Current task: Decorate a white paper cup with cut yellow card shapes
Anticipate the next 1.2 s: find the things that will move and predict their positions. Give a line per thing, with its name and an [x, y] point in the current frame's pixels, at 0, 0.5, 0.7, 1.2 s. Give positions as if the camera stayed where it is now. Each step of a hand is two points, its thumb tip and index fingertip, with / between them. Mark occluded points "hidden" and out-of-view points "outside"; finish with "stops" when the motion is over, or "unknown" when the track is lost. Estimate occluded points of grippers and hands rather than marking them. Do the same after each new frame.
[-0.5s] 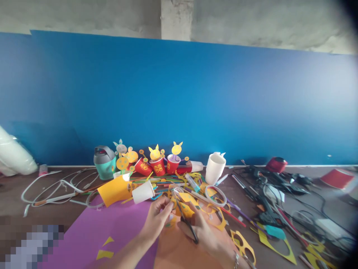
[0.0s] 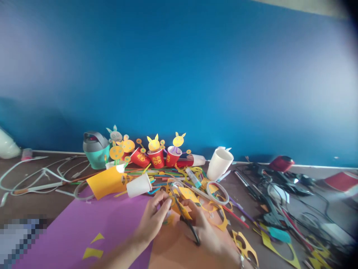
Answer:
right hand: [180, 226]/[178, 210] [179, 229]/[177, 213] [177, 227]/[176, 216] [176, 228]/[175, 217]

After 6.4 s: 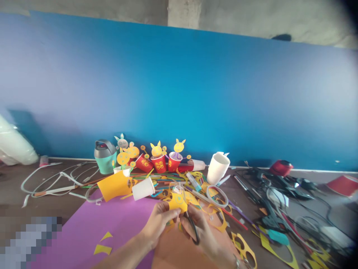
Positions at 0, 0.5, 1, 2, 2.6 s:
yellow card piece with drawn circles: [177, 203] [177, 202] [175, 200] [173, 195] [171, 193]

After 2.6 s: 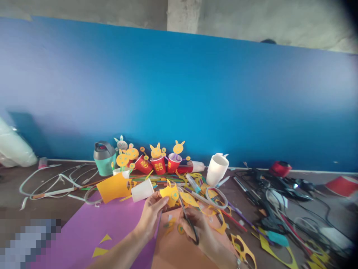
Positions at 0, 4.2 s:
left hand: [170, 196]/[168, 195] [174, 200]/[171, 208]

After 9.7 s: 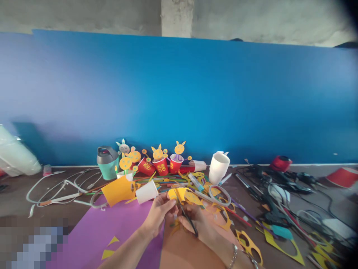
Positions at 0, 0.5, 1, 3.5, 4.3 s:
right hand: [175, 219]/[179, 221] [174, 219]/[176, 220] [174, 219]/[175, 215] [178, 218]/[175, 204] [179, 216]/[176, 201]

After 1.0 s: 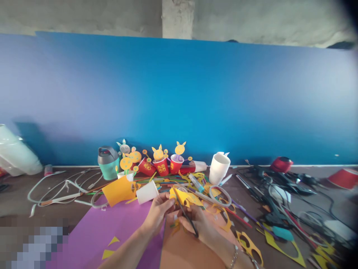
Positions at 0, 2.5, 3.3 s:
right hand: [175, 219]/[175, 216] [178, 218]/[175, 205] [179, 217]/[176, 202]

